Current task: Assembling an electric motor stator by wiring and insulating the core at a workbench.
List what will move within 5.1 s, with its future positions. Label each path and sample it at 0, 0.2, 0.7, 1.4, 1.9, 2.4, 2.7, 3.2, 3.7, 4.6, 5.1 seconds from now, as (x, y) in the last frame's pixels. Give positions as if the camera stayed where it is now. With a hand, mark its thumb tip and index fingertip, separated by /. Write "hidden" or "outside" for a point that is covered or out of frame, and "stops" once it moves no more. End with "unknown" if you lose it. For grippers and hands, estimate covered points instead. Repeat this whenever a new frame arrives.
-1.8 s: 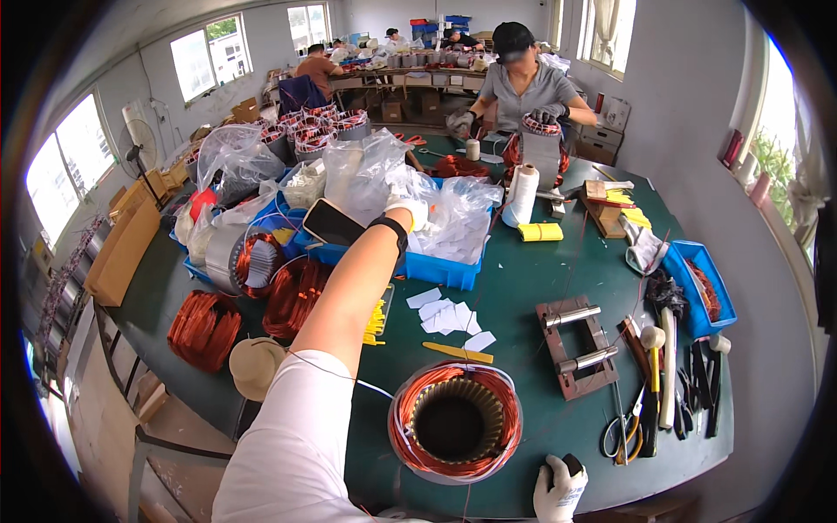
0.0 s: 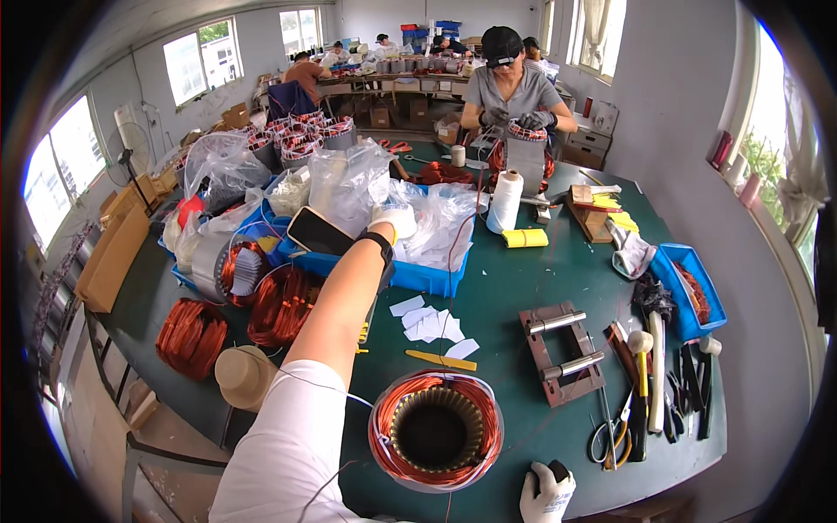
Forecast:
white insulating sleeve: hidden hidden hidden hidden outside (633, 491) (575, 440) (555, 451) (729, 373) (712, 394) (666, 498)
white insulating sleeve: hidden hidden hidden hidden outside (668, 487) (601, 428) (563, 444) (768, 380) (737, 391) (673, 515)
dark folded sandpaper: (557, 469) (557, 471) (564, 471) (559, 467) outside (631, 482) hidden hidden hidden hidden (728, 419)
left hand: (409, 224)/(406, 219) (406, 219)/(404, 215) (422, 197)/(420, 190) (142, 270)/(157, 241) outside (274, 471)/(261, 476) outside/(474, 522) outside (539, 438)/(548, 412) (629, 468)/(625, 412) (631, 490)/(638, 448)
right hand: (537, 473)/(538, 467) (538, 474)/(539, 468) (543, 474)/(545, 468) (532, 474)/(535, 468) outside (626, 496)/(615, 475) (562, 455)/(555, 425) (558, 459)/(557, 442) (696, 396)/(691, 361) (652, 434)/(650, 419) (689, 469)/(684, 469)

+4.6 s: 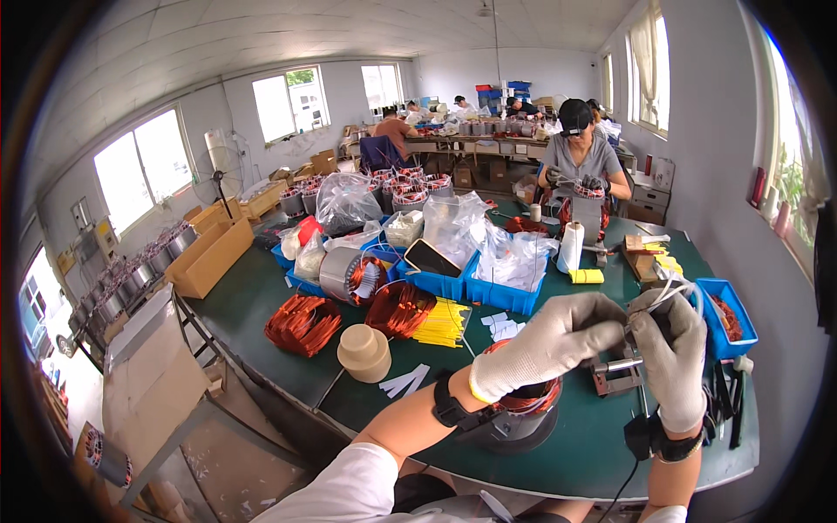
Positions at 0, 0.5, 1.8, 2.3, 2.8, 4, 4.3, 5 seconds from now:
white insulating sleeve: (667, 293) (652, 356) (733, 252) (718, 250) (714, 243) (629, 295) (688, 242) (602, 275)
white insulating sleeve: (684, 290) (667, 372) (759, 279) (750, 284) (751, 272) (612, 333) (708, 253) (654, 306)
dark folded sandpaper: hidden (672, 294) (664, 260) (657, 262) (655, 261) (680, 213) (641, 264) (602, 309)
left hand: (624, 328)/(622, 311) (632, 350)/(638, 343) (629, 288)/(631, 278) (624, 288)/(625, 277) (622, 292)/(624, 279) (621, 283)/(629, 274) (611, 316)/(615, 306) (556, 387)/(564, 387)
right hand: (637, 318)/(634, 310) (663, 332)/(657, 328) (677, 235)/(674, 216) (667, 236)/(665, 219) (668, 232)/(662, 215) (649, 246)/(636, 217) (648, 254)/(640, 242) (597, 290)/(593, 284)

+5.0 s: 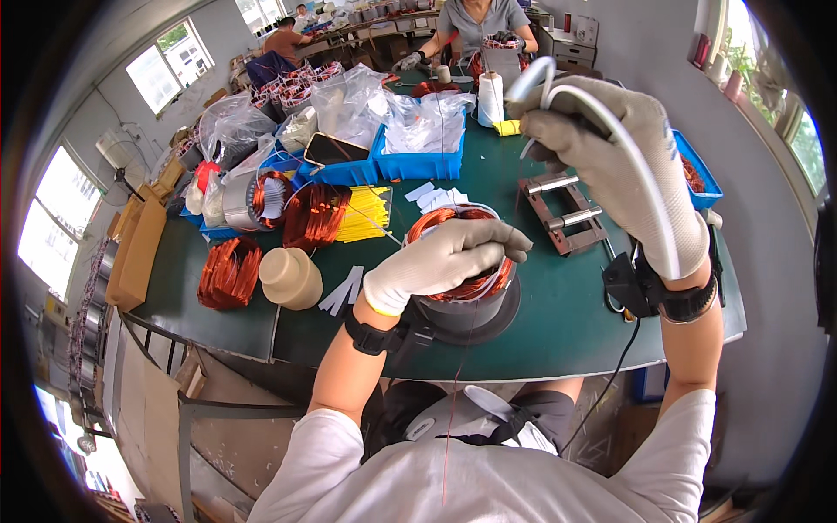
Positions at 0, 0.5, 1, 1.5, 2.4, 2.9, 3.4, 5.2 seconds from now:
white insulating sleeve: (539, 72) (512, 145) (492, 246) (500, 224) (492, 239) stops
white insulating sleeve: (625, 141) (541, 147) (463, 189) (414, 150) (546, 134) (559, 131) (618, 106) (764, 163)
dark folded sandpaper: (547, 150) (525, 205) (532, 155) (537, 99) hidden hidden hidden hidden
left hand: (508, 262)/(519, 259) (505, 252)/(514, 256) (502, 261)/(514, 245) (507, 236)/(503, 231) (459, 181)/(462, 168) (389, 113)/(402, 98) (314, 194)/(266, 146) (606, 184)/(614, 164)
right hand: (534, 124)/(526, 119) (509, 184)/(506, 184) (494, 232)/(497, 228) (486, 149)/(491, 140) (490, 165)/(491, 173) (522, 152)/(521, 162) (569, 112)/(556, 113) (674, 154)/(659, 136)

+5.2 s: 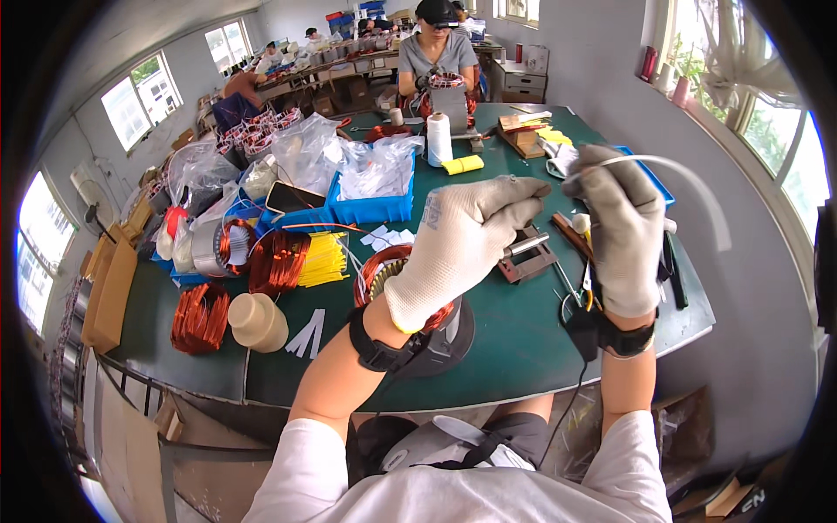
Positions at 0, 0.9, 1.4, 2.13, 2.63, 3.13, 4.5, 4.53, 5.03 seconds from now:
white insulating sleeve: (427, 278) (427, 278) (427, 278) (427, 278) (414, 299) (434, 263) stops
white insulating sleeve: (660, 162) (556, 242) (484, 179) (421, 204) stops
left hand: (530, 211)/(537, 192) (529, 209)/(536, 193) (460, 260)/(461, 219) (549, 514)/(559, 473) (285, 271)/(288, 252) (356, 263)/(364, 259) (366, 373)/(342, 346) (360, 373)/(337, 348) (347, 377)/(334, 358)
right hand: (589, 173)/(575, 159) (556, 190)/(555, 180) (473, 232)/(477, 236) (480, 252)/(476, 236) (418, 270)/(423, 264) (441, 343)/(433, 325) (575, 356)/(575, 344) (580, 351)/(580, 338) (600, 318)/(602, 310)

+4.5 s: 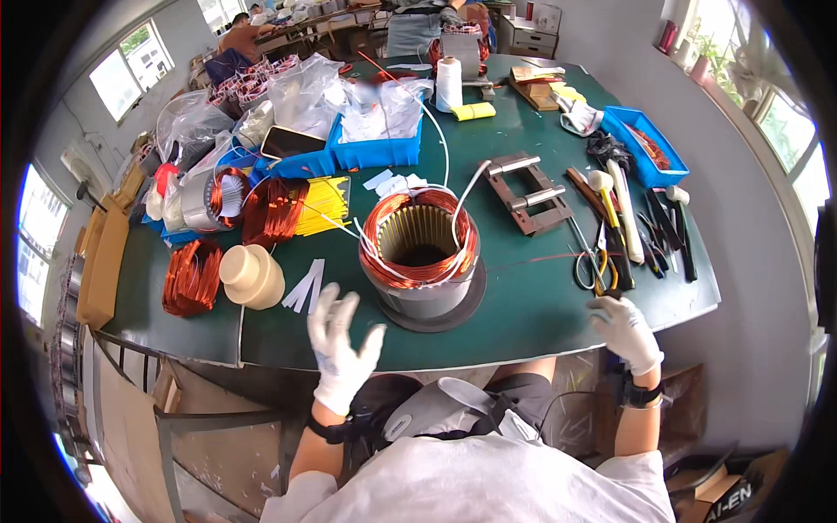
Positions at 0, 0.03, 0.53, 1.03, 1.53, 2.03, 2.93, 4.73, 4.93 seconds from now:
left hand: (376, 327)/(351, 297) (369, 327)/(345, 299) (352, 331)/(340, 310) (359, 329)/(349, 311) (361, 322)/(341, 296) (360, 333)/(343, 308) (361, 330)/(344, 308) (291, 448)/(288, 437) (297, 426)/(289, 419)
right hand: (593, 320)/(593, 307) (598, 315)/(599, 301) (616, 283)/(618, 275) (601, 252)/(599, 236) (517, 17)/(516, 14) (463, 79)/(459, 63) (459, 81)/(463, 74) outside (564, 477)/(577, 470)

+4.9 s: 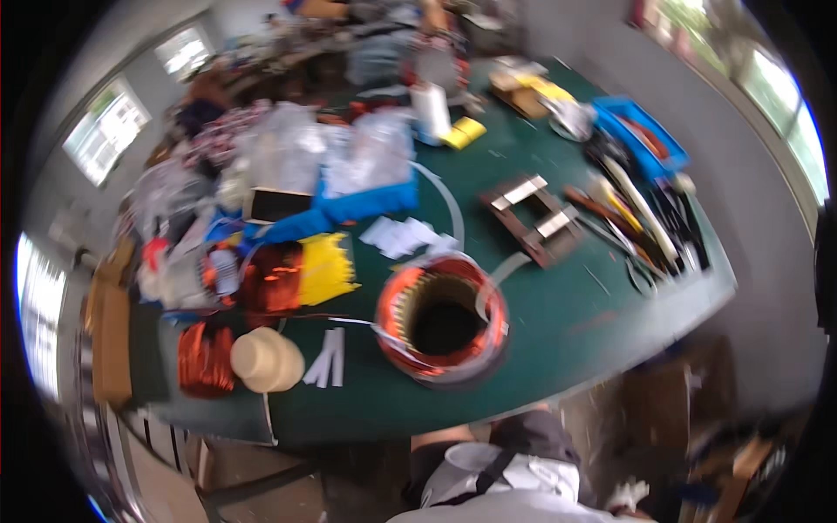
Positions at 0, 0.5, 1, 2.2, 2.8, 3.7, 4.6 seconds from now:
wooden chair with patterned seat and blue cover: hidden hidden hidden (548, 480) (553, 508) (526, 493) hidden
left hand: (341, 484)/(331, 479) outside outside (226, 419)/(199, 393) (164, 257)/(149, 227) (155, 263)/(134, 232) (163, 508)/(145, 514)
right hand: (609, 470)/(620, 461) (620, 351)/(625, 337) (612, 344)/(618, 328) outside outside (535, 483)/(555, 482) (782, 171)/(773, 155)

